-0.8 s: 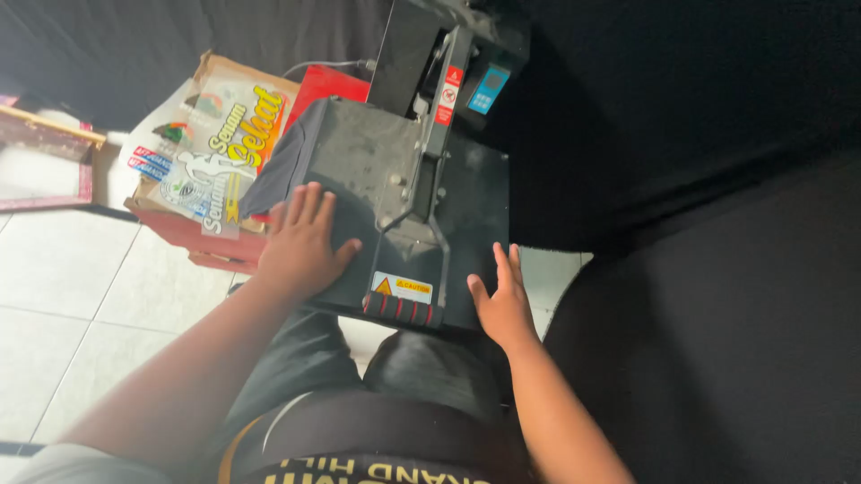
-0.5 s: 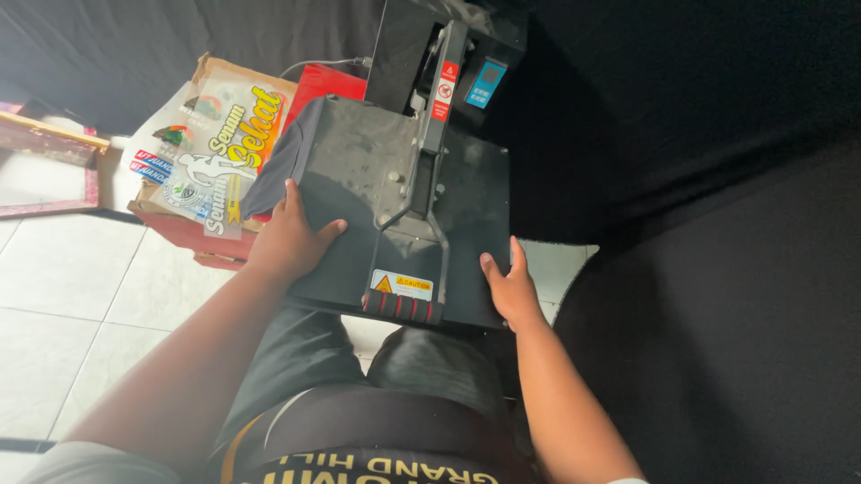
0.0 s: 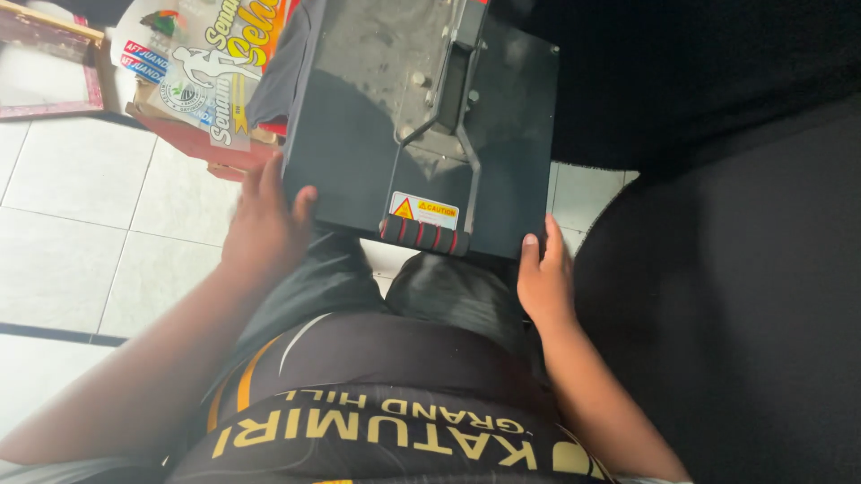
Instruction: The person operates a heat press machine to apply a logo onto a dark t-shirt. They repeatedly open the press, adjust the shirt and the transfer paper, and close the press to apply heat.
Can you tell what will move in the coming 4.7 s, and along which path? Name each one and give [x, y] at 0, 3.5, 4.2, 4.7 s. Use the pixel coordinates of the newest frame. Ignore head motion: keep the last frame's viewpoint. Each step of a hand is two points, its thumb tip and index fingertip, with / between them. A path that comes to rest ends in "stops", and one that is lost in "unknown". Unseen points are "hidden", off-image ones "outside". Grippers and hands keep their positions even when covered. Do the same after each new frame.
left hand: [311, 191]/[279, 156] [373, 194]/[369, 147] [373, 196]/[367, 152] [364, 196]/[358, 163]
right hand: [530, 238]/[548, 214] [571, 401]/[574, 395] [503, 280]/[517, 275] [446, 268]/[448, 227]

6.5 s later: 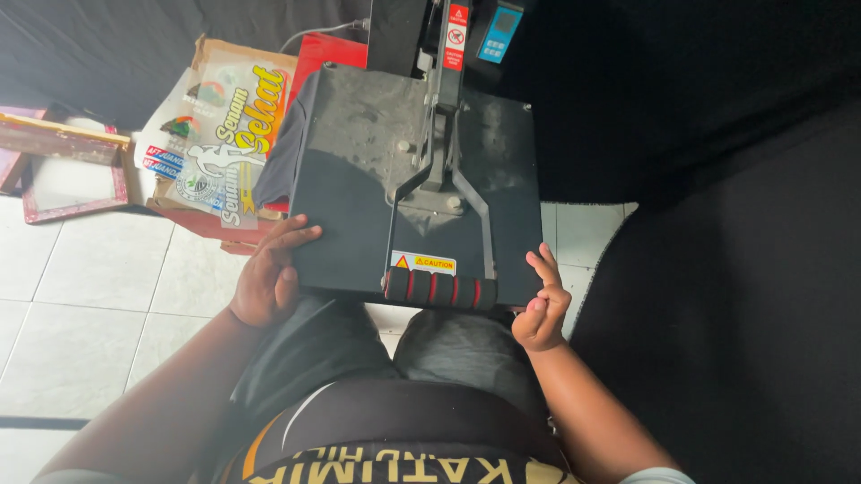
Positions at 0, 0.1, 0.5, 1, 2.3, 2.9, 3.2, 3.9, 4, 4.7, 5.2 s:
black heat press lid with handle: [420, 181] [418, 179] [420, 180] [445, 135] [448, 119] stops
dark t-shirt: [282, 159] [282, 159] [282, 159] [282, 159] [282, 159] [282, 159] [282, 159] [401, 241] [401, 239] [398, 232] [398, 232]
Kelompok Tani logo transfer film: hidden hidden hidden [402, 267] [410, 234] [376, 238] [408, 223] [405, 184] stops
left hand: [287, 270]/[303, 256] [289, 272]/[301, 257] [286, 271]/[294, 263] [254, 142]/[274, 150] [327, 253]/[314, 219] [338, 267]/[328, 230] [341, 264]/[342, 248] [368, 230]/[347, 190] [372, 239]/[353, 199] [370, 239]/[351, 194] [368, 238]/[345, 193]
right hand: [544, 302]/[537, 298] [545, 303]/[537, 297] [550, 301]/[539, 298] [661, 220]/[626, 222] [493, 235]/[514, 222] [457, 261]/[456, 274] [521, 198]/[532, 199] [436, 253]/[438, 218] stops

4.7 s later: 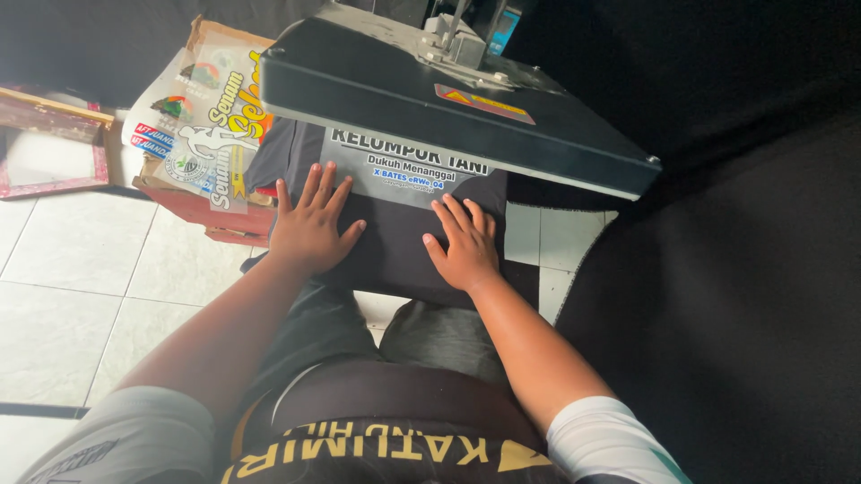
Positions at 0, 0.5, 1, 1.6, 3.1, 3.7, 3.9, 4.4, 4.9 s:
left hand: [364, 224]/[347, 180] [363, 224]/[341, 179] [351, 218]/[317, 161] [273, 197]/[262, 207] [371, 265]/[372, 223] [283, 236]/[284, 193] [315, 233]/[341, 197] [354, 230]/[344, 194] [351, 229]/[343, 194]
right hand: [428, 238]/[436, 204] [426, 240]/[433, 206] [459, 222]/[469, 198] [510, 232]/[507, 232] [432, 270]/[441, 230] [515, 252]/[502, 231] [490, 241]/[470, 220] [443, 240]/[440, 210] [443, 240]/[440, 210]

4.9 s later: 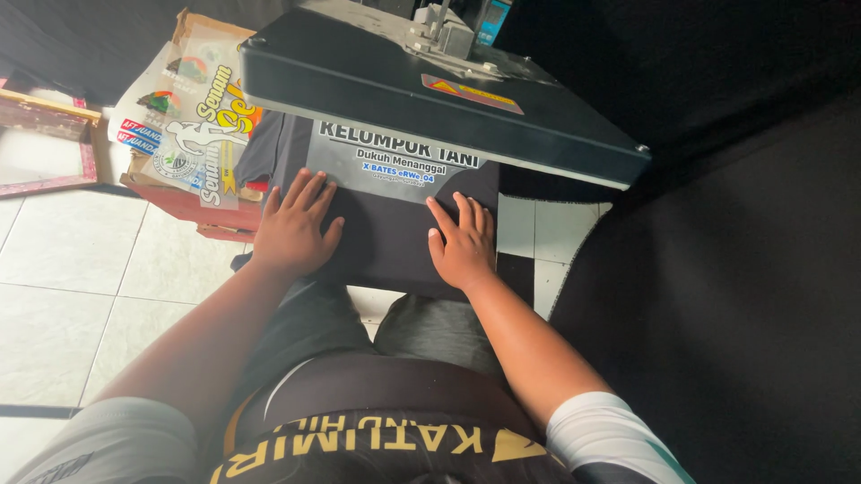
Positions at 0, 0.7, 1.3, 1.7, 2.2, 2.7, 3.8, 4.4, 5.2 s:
black heat press lid with handle: [439, 86] [439, 86] [439, 86] [439, 86] [439, 86] [439, 86] [424, 126] [404, 152] [402, 143]
left hand: [341, 221]/[332, 186] [341, 221]/[330, 183] [341, 220]/[331, 183] [341, 219]/[331, 183] [342, 220]/[330, 180] [257, 188]/[266, 144] [263, 174]/[244, 193] [271, 221]/[252, 255] [370, 198]/[351, 156]
right hand: [435, 232]/[431, 201] [434, 232]/[430, 201] [435, 230]/[431, 200] [434, 229]/[432, 199] [433, 232]/[436, 198] [548, 204]/[546, 192] [556, 225]/[568, 255] [505, 263]/[519, 279] [455, 213]/[463, 176]

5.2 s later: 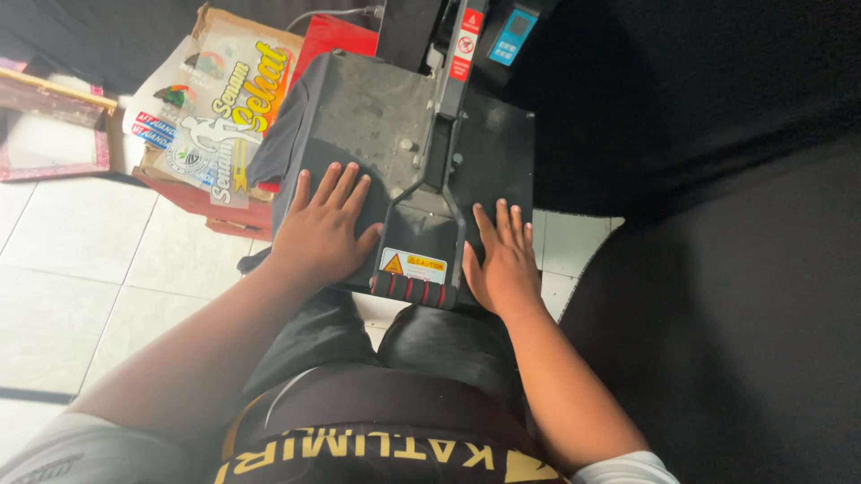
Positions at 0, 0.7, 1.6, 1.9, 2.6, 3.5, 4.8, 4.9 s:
left hand: [382, 229]/[365, 182] [384, 231]/[371, 181] [384, 231]/[378, 183] [382, 231]/[378, 174] [384, 232]/[383, 187] [380, 234]/[379, 173] [382, 233]/[384, 189] [382, 233]/[384, 187]
right hand: [468, 247]/[478, 208] [451, 253]/[466, 208] stops

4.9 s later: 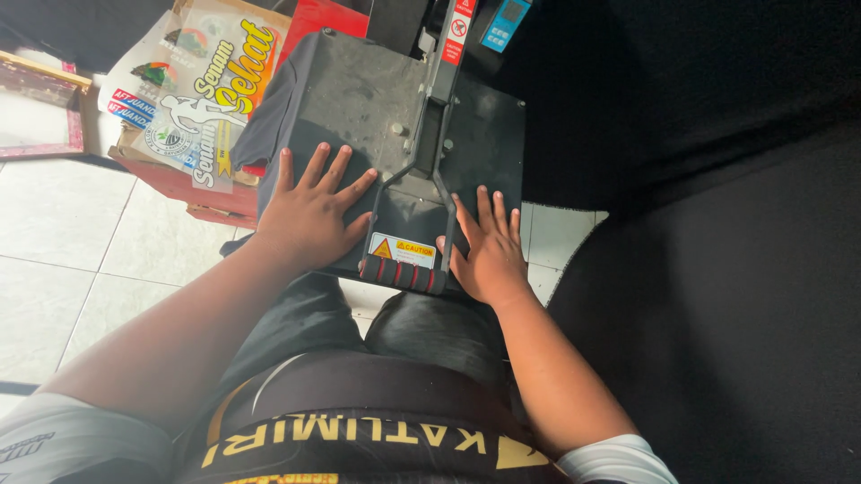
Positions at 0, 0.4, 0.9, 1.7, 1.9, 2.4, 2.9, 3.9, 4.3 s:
right hand: [439, 239]/[455, 195] [440, 240]/[475, 185] [440, 239]/[456, 195] [439, 240]/[455, 195] [441, 240]/[468, 188] [442, 239]/[455, 196] [445, 241]/[472, 185] [443, 240]/[462, 190] [442, 239]/[454, 197]

